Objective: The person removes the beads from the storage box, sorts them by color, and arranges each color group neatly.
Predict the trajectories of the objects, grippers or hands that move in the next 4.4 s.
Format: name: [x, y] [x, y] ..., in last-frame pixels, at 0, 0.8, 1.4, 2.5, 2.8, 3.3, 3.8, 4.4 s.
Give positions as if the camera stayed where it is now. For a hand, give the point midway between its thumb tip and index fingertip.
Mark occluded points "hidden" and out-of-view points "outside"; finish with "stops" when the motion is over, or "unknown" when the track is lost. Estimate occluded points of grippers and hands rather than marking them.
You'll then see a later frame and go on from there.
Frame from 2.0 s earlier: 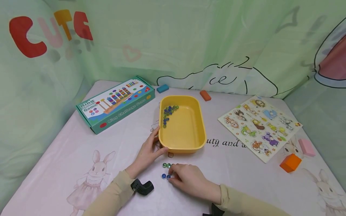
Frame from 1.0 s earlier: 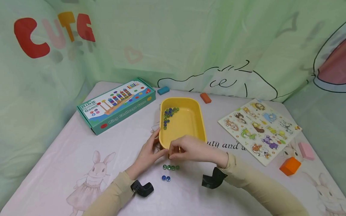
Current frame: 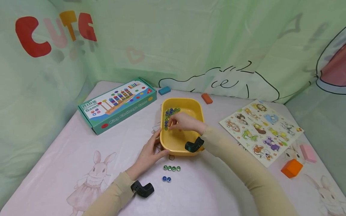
green glass bead: [166, 128] [166, 128] [172, 128] [188, 149] [188, 159] [187, 164] [184, 169] [183, 169]
right hand: [177, 128] [174, 130] [180, 130] [196, 151] [196, 160] [195, 166] [191, 170] [191, 170]

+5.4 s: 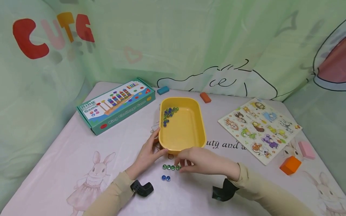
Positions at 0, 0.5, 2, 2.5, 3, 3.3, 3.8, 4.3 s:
blue glass bead: hidden hidden hidden [170, 126] [176, 131] [179, 137] [180, 160] [175, 177]
right hand: [185, 169] [183, 139] [173, 127] [178, 128] [183, 133] [187, 138] [187, 162] [181, 178]

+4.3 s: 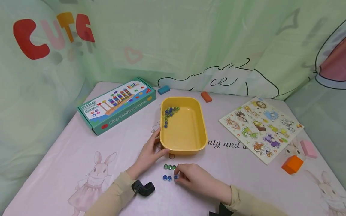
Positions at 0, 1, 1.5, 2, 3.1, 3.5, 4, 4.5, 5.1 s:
blue glass bead: hidden hidden hidden hidden hidden [173, 125] [178, 133] [183, 155] [181, 175]
right hand: [183, 178] [181, 177] [184, 158] [180, 131] [175, 128] [182, 127] [187, 136] [191, 157] [189, 176]

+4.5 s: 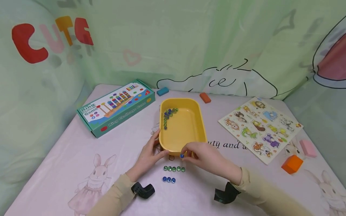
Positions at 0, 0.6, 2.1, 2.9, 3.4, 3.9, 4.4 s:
blue glass bead: [182, 156] [181, 176] [178, 180] stops
blue glass bead: [165, 128] [165, 128] [165, 128] [165, 128] [165, 128] [168, 133] [175, 133]
right hand: [190, 158] [188, 178] [188, 155] [176, 129] [173, 131] [176, 133] [184, 132]

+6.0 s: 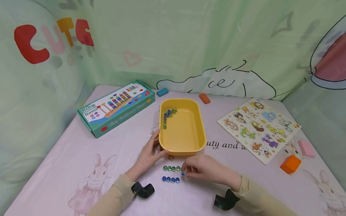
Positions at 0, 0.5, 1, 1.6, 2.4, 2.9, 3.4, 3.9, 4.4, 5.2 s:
green glass bead: hidden hidden hidden hidden hidden hidden hidden hidden [173, 134] [186, 141]
right hand: [191, 174] [190, 180] [189, 180] [190, 179] [182, 139] [179, 130] [174, 128] [172, 131] [182, 134] [194, 141]

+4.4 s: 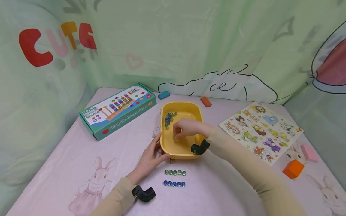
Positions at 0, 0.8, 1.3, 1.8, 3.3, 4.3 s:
green glass bead: [175, 137] [188, 144] [197, 157] [191, 172] stops
right hand: [183, 137] [195, 144] [205, 158] [199, 173] [196, 177] [179, 134]

